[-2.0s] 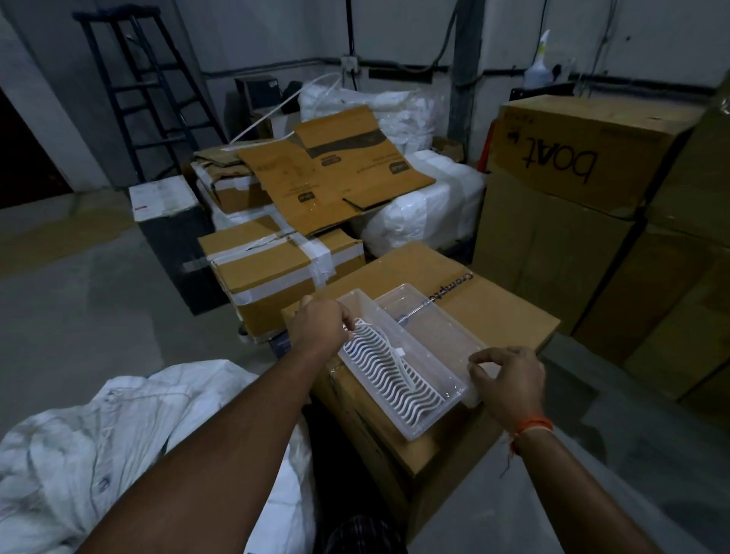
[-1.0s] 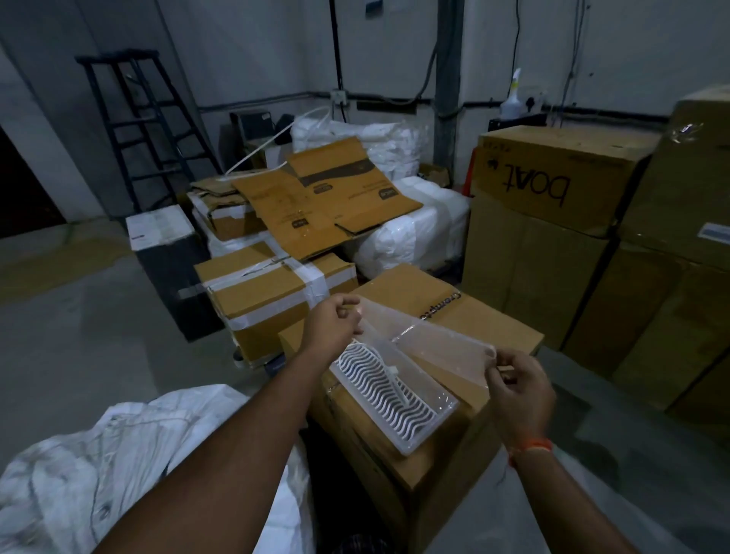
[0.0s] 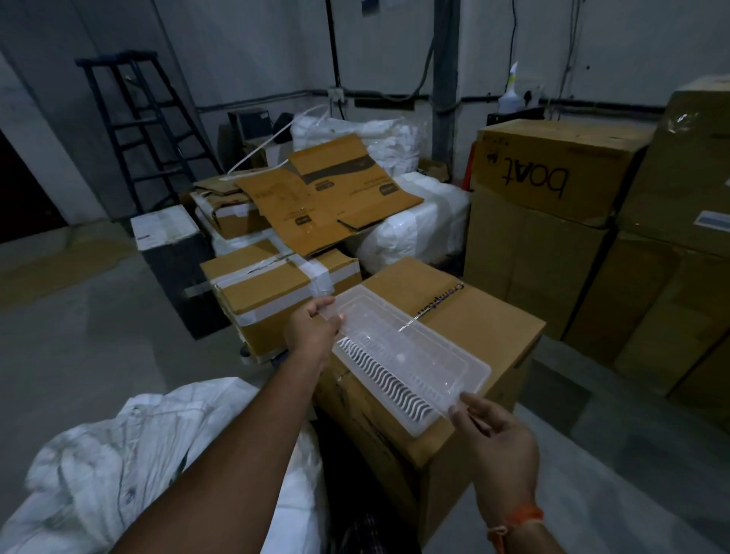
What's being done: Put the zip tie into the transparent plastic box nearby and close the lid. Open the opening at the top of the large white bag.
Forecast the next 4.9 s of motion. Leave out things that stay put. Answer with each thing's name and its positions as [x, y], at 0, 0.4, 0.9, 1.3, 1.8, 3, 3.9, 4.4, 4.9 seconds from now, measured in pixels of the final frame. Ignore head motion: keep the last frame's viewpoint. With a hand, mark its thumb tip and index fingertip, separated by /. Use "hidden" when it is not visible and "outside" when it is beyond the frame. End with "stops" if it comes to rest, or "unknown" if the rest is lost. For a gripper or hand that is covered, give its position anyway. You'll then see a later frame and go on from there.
transparent plastic lid: [405, 351] [394, 363] [389, 359] [391, 361] [389, 362] [388, 366] [387, 360] [392, 350] [392, 350]
left hand: [341, 314]/[335, 303] [333, 325]/[327, 311] [330, 327]/[325, 314] [330, 326]/[327, 316] [329, 323]/[331, 315] [339, 315]/[347, 307] [344, 356]/[339, 345] [164, 484]/[159, 469] [73, 527]/[66, 509]
right hand: [451, 407]/[461, 394] [424, 419]/[430, 409] [407, 411]/[417, 397] [407, 417]/[413, 400] [444, 371]/[447, 364] [443, 380]/[442, 374] [394, 342]/[390, 331] [231, 453]/[220, 444] [129, 489]/[117, 481]

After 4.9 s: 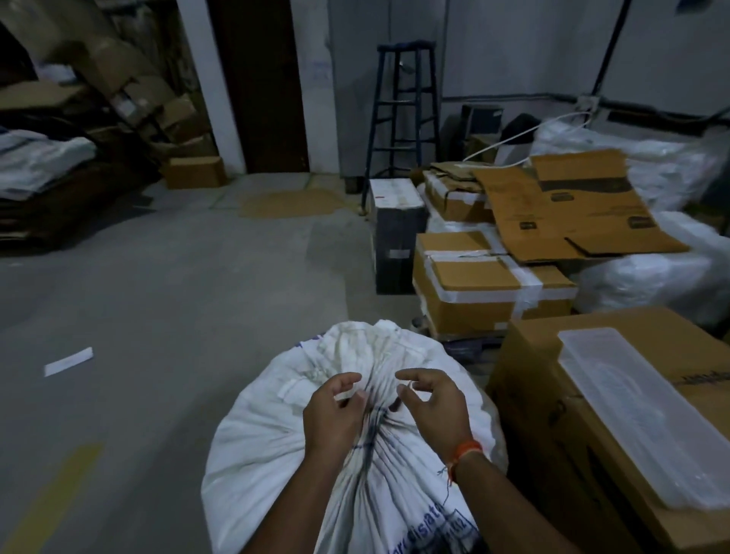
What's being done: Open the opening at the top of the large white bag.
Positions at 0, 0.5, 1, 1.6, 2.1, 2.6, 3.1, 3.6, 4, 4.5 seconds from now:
large white woven bag: [354, 445] [357, 433] [359, 437] [361, 433] [355, 439] [356, 460] [363, 480] stops
left hand: [360, 390]/[360, 375] [338, 376]/[337, 364] [339, 319]/[333, 315] [344, 380]/[351, 370] [358, 411]/[358, 387] [337, 433]/[326, 431] outside outside/[252, 531] [257, 545]/[251, 513] outside/[251, 538]
right hand: [401, 386]/[397, 376] [371, 362]/[368, 355] [377, 411]/[369, 404] [394, 428]/[386, 424] [411, 363]/[414, 347] [425, 410]/[424, 393] [472, 551]/[482, 515] outside [434, 545]/[437, 548] [478, 543]/[480, 533]

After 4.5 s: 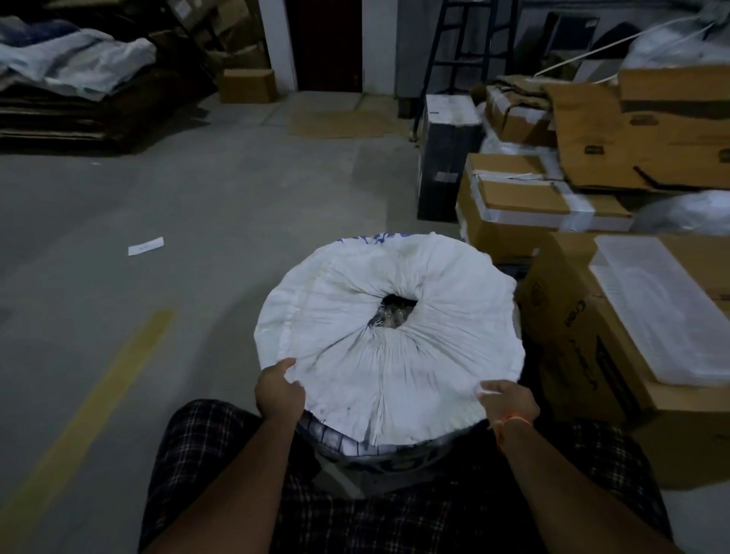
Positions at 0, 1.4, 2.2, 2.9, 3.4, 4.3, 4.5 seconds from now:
large white woven bag: [389, 352] [388, 326] [391, 296] [385, 300] [387, 327] [391, 345] [390, 343]
left hand: [294, 385]/[295, 363] [336, 312]/[331, 305] [291, 249]/[302, 228] [316, 260]/[318, 239] [381, 390]/[386, 324] [329, 421]/[358, 393] [349, 429]/[369, 375]
right hand: [478, 397]/[481, 392] [408, 263]/[401, 262] [441, 216]/[436, 209] [444, 244]/[440, 230] [467, 352]/[436, 307] [467, 421]/[435, 397] [453, 412]/[429, 376]

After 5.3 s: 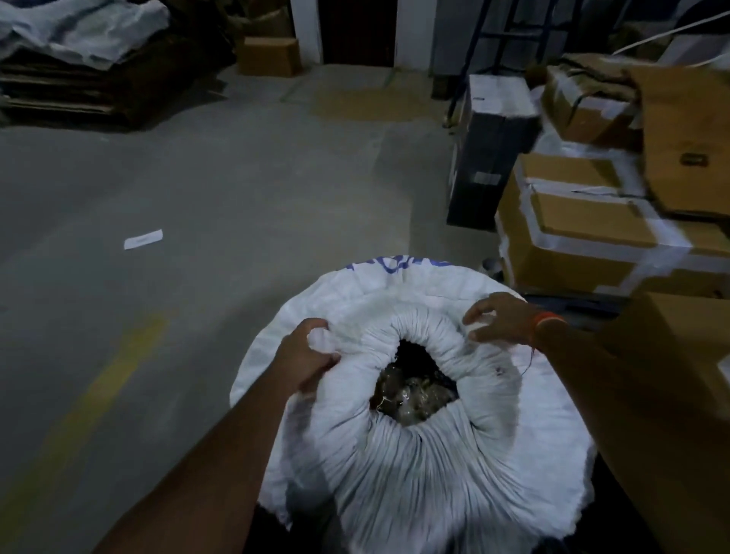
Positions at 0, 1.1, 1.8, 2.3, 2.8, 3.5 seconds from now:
large white woven bag: [411, 406] [405, 394] [401, 439] [400, 440] [404, 455] [403, 443]
left hand: [346, 358]/[336, 335] [314, 327]/[325, 307] [327, 533]/[351, 422] outside/[313, 507] [285, 538]/[337, 480] [291, 385]/[289, 370]
right hand: [472, 339]/[468, 328] [480, 317]/[478, 295] outside/[410, 452] [461, 523]/[427, 476] outside/[438, 533] [557, 409]/[556, 404]

